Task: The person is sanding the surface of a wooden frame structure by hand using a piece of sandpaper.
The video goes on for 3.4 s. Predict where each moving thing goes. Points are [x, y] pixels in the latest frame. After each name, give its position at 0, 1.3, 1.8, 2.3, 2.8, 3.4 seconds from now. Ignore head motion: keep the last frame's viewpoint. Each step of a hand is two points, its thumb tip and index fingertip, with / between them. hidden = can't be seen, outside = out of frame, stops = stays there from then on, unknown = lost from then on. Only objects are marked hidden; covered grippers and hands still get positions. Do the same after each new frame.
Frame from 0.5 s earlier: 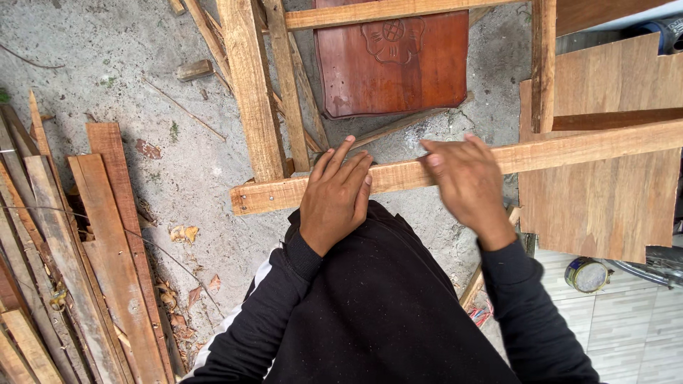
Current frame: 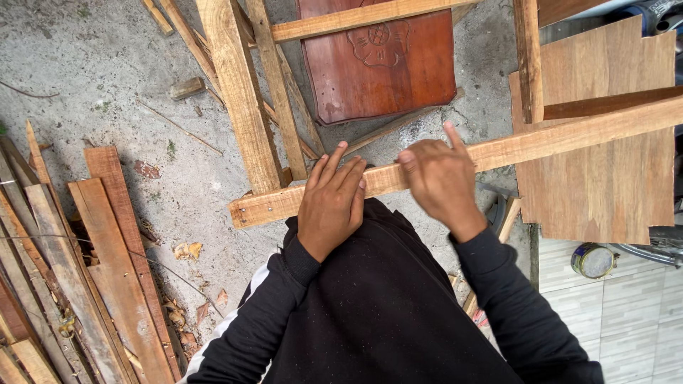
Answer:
small brown sandpaper piece: [403, 161] [457, 151] [497, 139] [472, 149] [501, 138] [494, 144]
left hand: [361, 181]/[363, 161] [423, 168]/[416, 138] [439, 159]/[430, 134] [439, 160]/[430, 139] [456, 169]/[452, 138] [471, 161]/[471, 134]
right hand: [409, 148]/[412, 165] [465, 144]/[455, 136] [502, 135]/[491, 130] [474, 147]/[465, 143] [509, 134]/[504, 108] [494, 148]/[487, 126]

